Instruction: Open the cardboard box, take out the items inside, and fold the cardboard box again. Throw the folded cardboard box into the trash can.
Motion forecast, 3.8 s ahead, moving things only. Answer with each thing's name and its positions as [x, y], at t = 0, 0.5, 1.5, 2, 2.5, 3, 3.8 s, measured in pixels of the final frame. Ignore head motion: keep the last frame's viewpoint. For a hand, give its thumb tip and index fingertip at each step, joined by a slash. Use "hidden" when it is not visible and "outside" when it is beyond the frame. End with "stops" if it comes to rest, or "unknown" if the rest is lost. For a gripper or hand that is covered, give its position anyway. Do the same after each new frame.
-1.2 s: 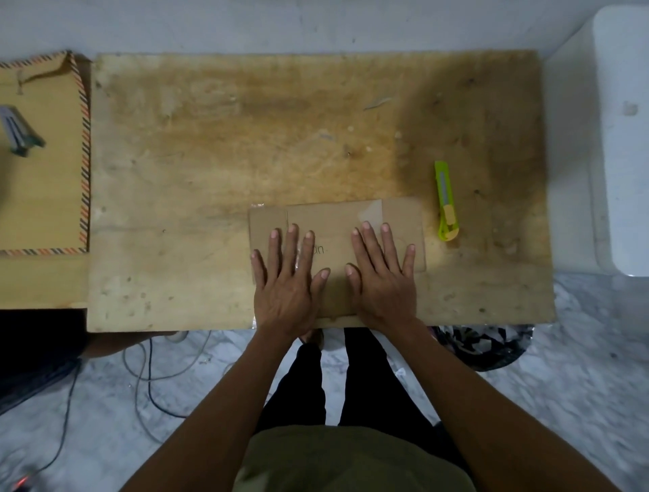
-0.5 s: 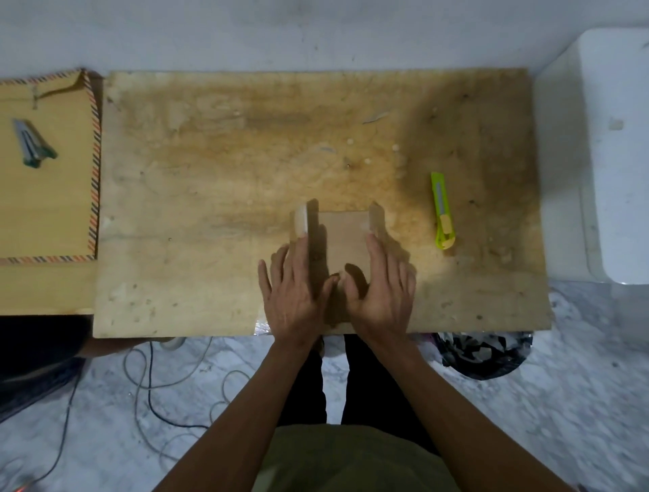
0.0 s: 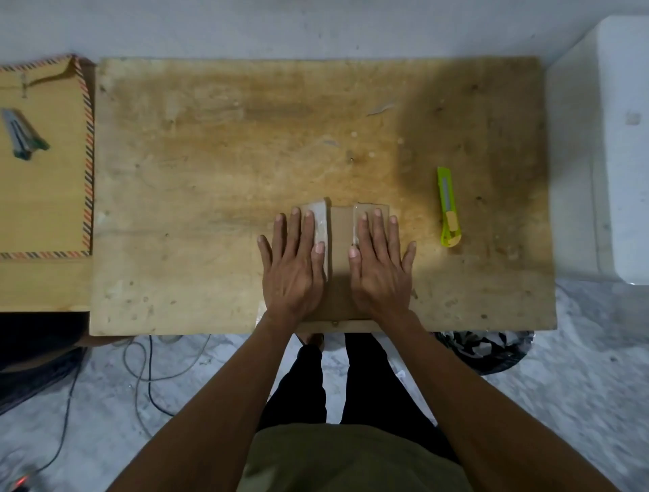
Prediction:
flattened brown cardboard box: [340, 264] [340, 262] [342, 261] [351, 249] [406, 237] [576, 433] [578, 450]
left hand: [315, 243]/[305, 211] [320, 244]/[313, 214] [324, 243]/[311, 216] [335, 226]/[323, 206] [395, 190]/[374, 164] [602, 420]/[606, 355] [579, 437]/[575, 403]
right hand: [357, 248]/[367, 217] [357, 249]/[367, 219] [355, 245]/[389, 224] [360, 233]/[404, 204] [454, 219]/[480, 184] [634, 480]/outside [624, 490]/[621, 479]

